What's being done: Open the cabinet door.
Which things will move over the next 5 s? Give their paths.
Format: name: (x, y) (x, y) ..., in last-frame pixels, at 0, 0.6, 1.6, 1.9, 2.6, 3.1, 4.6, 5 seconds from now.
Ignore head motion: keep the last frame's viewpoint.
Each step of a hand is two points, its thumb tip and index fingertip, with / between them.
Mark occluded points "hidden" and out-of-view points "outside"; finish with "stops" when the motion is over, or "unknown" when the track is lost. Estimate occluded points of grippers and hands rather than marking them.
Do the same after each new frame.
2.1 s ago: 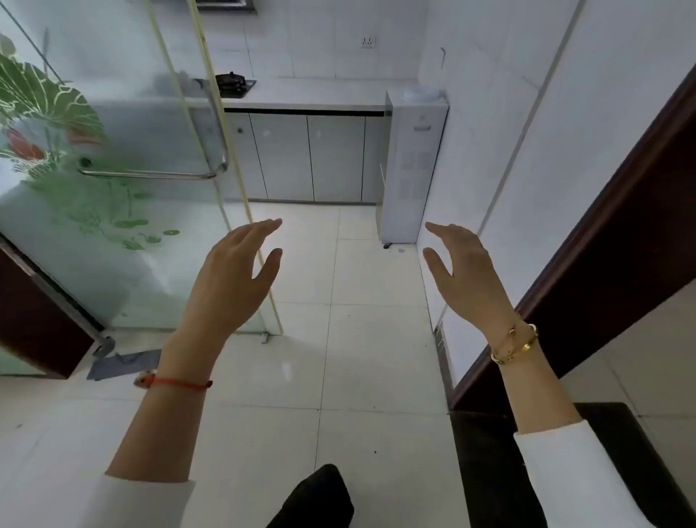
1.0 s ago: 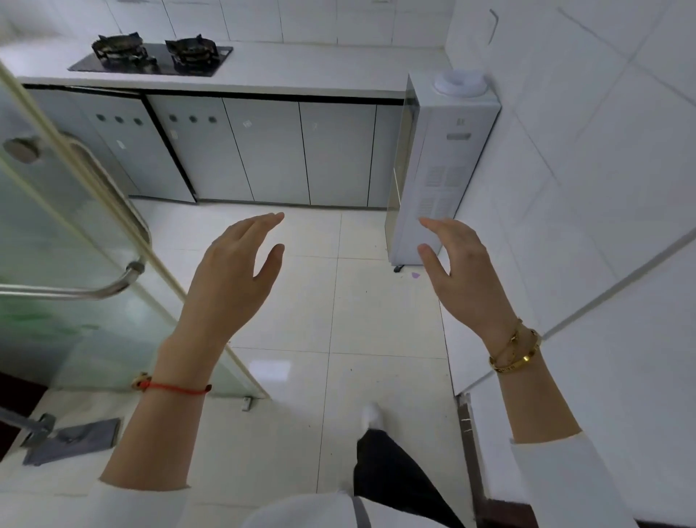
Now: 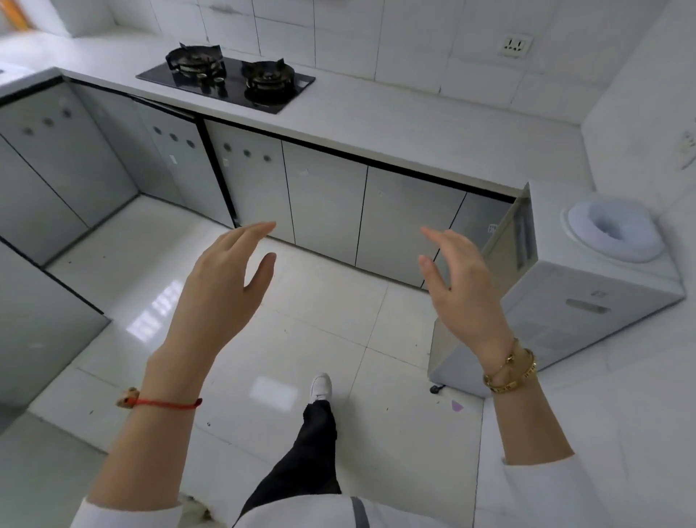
grey cabinet door with black trim: (324, 205) (324, 205) (324, 205) (324, 205) (324, 205) (324, 205) (316, 214) (299, 220)
left hand: (268, 257)/(272, 226) (278, 118)/(281, 102) (326, 93)/(328, 84) (330, 125)/(331, 117) (330, 200)/(332, 192) (342, 190)/(344, 181) (332, 193)/(323, 180) (305, 206)/(295, 191)
right hand: (424, 257)/(424, 230) (370, 120)/(372, 110) (392, 101)/(392, 95) (386, 129)/(387, 123) (371, 200)/(373, 191) (368, 188)/(372, 178) (337, 192)/(333, 180) (306, 200)/(299, 188)

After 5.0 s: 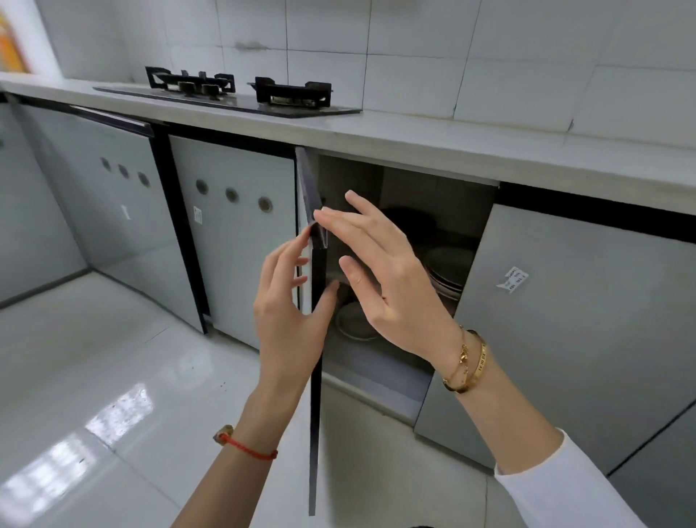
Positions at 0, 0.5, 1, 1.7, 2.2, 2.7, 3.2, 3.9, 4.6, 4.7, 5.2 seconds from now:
grey cabinet door with black trim: (311, 327) (261, 321) (245, 305) (247, 308) (261, 297) stops
grey cabinet door with black trim: (565, 343) (565, 343) (565, 343) (565, 343) (565, 343) (565, 343) (568, 341) (579, 426) outside outside outside
left hand: (337, 280)/(309, 228) (176, 267)/(161, 223) (102, 256)/(76, 199) (107, 268)/(65, 214) (273, 237)/(255, 200) (454, 240)/(445, 216) (490, 236)/(487, 221) (549, 330)/(552, 316) outside outside outside
right hand: (344, 255)/(327, 212) (174, 236)/(145, 192) (101, 218)/(66, 171) (131, 234)/(116, 173) (327, 232)/(327, 189) (492, 230)/(504, 189) (502, 225)/(514, 186) (582, 296)/(587, 248) outside outside unknown

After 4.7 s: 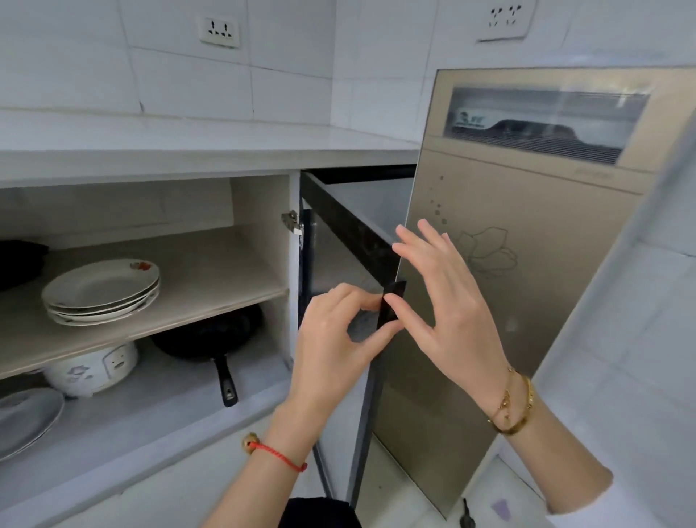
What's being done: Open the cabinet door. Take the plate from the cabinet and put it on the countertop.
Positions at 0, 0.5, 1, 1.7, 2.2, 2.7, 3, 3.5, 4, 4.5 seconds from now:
grey cabinet door with black trim: (343, 348) (375, 326) (374, 325) (368, 322) stops
white plate with red fruit motif: (101, 283) (101, 283) (101, 283) (101, 283) (101, 283) (101, 283) (112, 285) (112, 287) (94, 294) (64, 338)
left hand: (401, 319)/(383, 306) (461, 304)/(450, 281) (448, 323)/(438, 275) (251, 313)/(236, 272) (36, 320)/(16, 290) (26, 283)/(13, 275) (46, 288)/(39, 290) (47, 296)/(51, 302) (14, 306)/(13, 297) outside
right hand: (392, 288)/(399, 241) (468, 267)/(475, 229) (461, 270)/(469, 231) (292, 282)/(288, 239) (172, 281)/(170, 257) (146, 262)/(149, 253) (151, 268)/(155, 268) (152, 272)/(149, 270) (142, 278)/(142, 270) (122, 296)/(119, 281)

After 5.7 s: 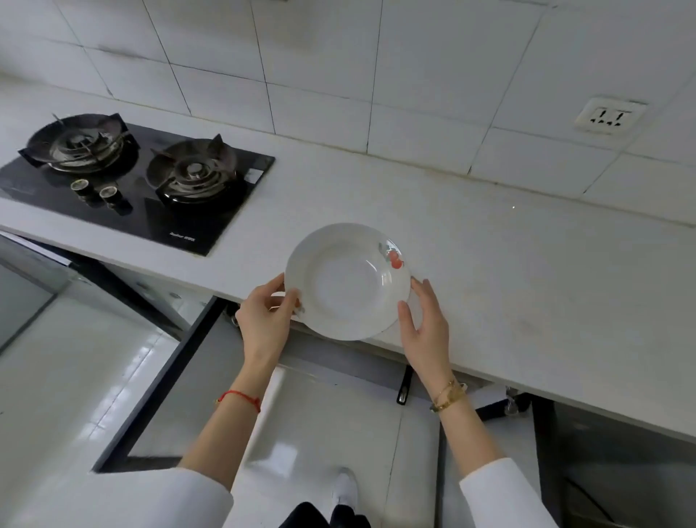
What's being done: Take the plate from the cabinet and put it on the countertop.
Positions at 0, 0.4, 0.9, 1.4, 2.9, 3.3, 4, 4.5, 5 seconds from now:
white plate with red fruit motif: (348, 281) (331, 213) (312, 163) stops
left hand: (294, 291)/(294, 272) (285, 217)/(285, 203) (276, 162)/(276, 155) (281, 153)/(281, 150) (287, 188)/(288, 170) (285, 284)/(288, 259) (315, 364)/(320, 354) (334, 339)/(336, 330) (348, 317)/(346, 316)
right hand: (403, 301)/(408, 275) (376, 232)/(382, 214) (345, 176)/(352, 165) (336, 166)/(345, 157) (372, 209)/(388, 190) (398, 318)/(417, 288) (382, 380)/(384, 367) (391, 356)/(397, 347) (395, 331)/(399, 328)

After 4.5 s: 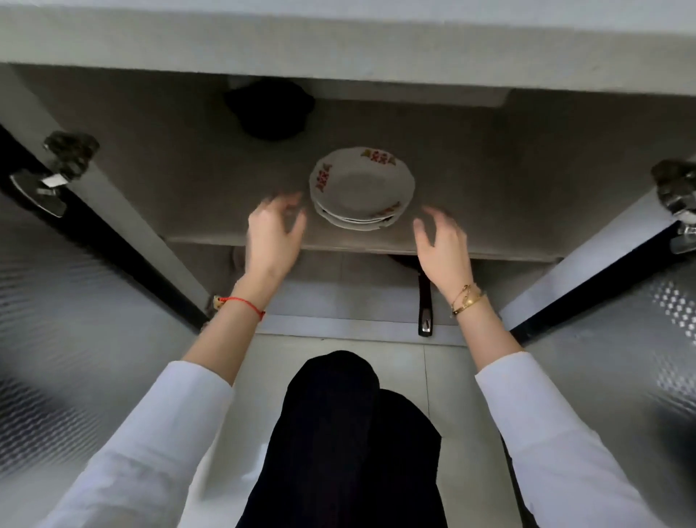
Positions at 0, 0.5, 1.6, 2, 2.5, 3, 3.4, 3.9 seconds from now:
scalloped plate with red and orange pattern: (362, 184) (362, 184) (354, 214) (345, 247) (336, 238) (294, 248) hidden hidden
left hand: (300, 213)/(300, 198) (319, 190)/(315, 196) (301, 230)/(299, 206) (293, 264)/(286, 238) (282, 264)/(270, 235) (189, 311)/(165, 255) unknown
right hand: (418, 221)/(422, 209) (407, 197)/(410, 198) (409, 235)/(416, 214) (400, 268)/(408, 243) (397, 266)/(407, 239) (415, 294)/(430, 247) unknown

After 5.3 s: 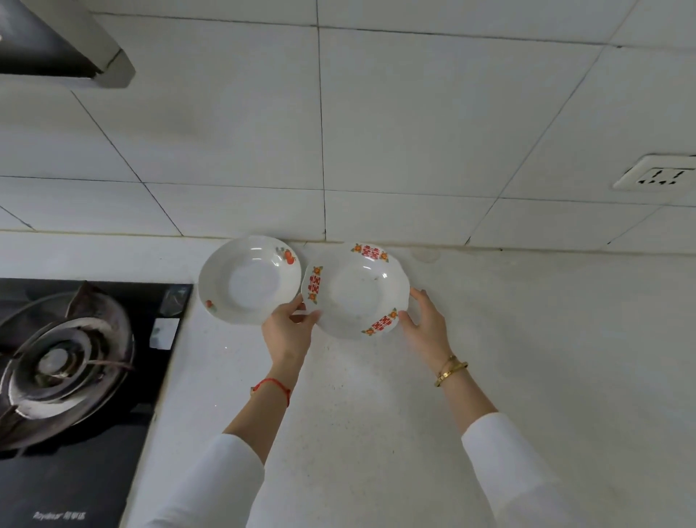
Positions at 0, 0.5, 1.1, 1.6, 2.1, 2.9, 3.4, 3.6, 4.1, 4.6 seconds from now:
white plate with faint floral pattern: (385, 493) (385, 493) (385, 493) (385, 493) (385, 493) (385, 493) (385, 493) (385, 493) (385, 493) (382, 466)
left hand: (319, 311)/(306, 294) (321, 311)/(311, 293) (319, 315)/(302, 294) (297, 391)/(288, 356) outside outside outside outside (350, 503)/(347, 485) (348, 459)/(344, 448)
right hand: (400, 311)/(405, 286) (394, 301)/(398, 281) (403, 307)/(423, 287) (430, 393)/(448, 354) outside outside outside outside (418, 493)/(424, 472) (406, 461)/(410, 442)

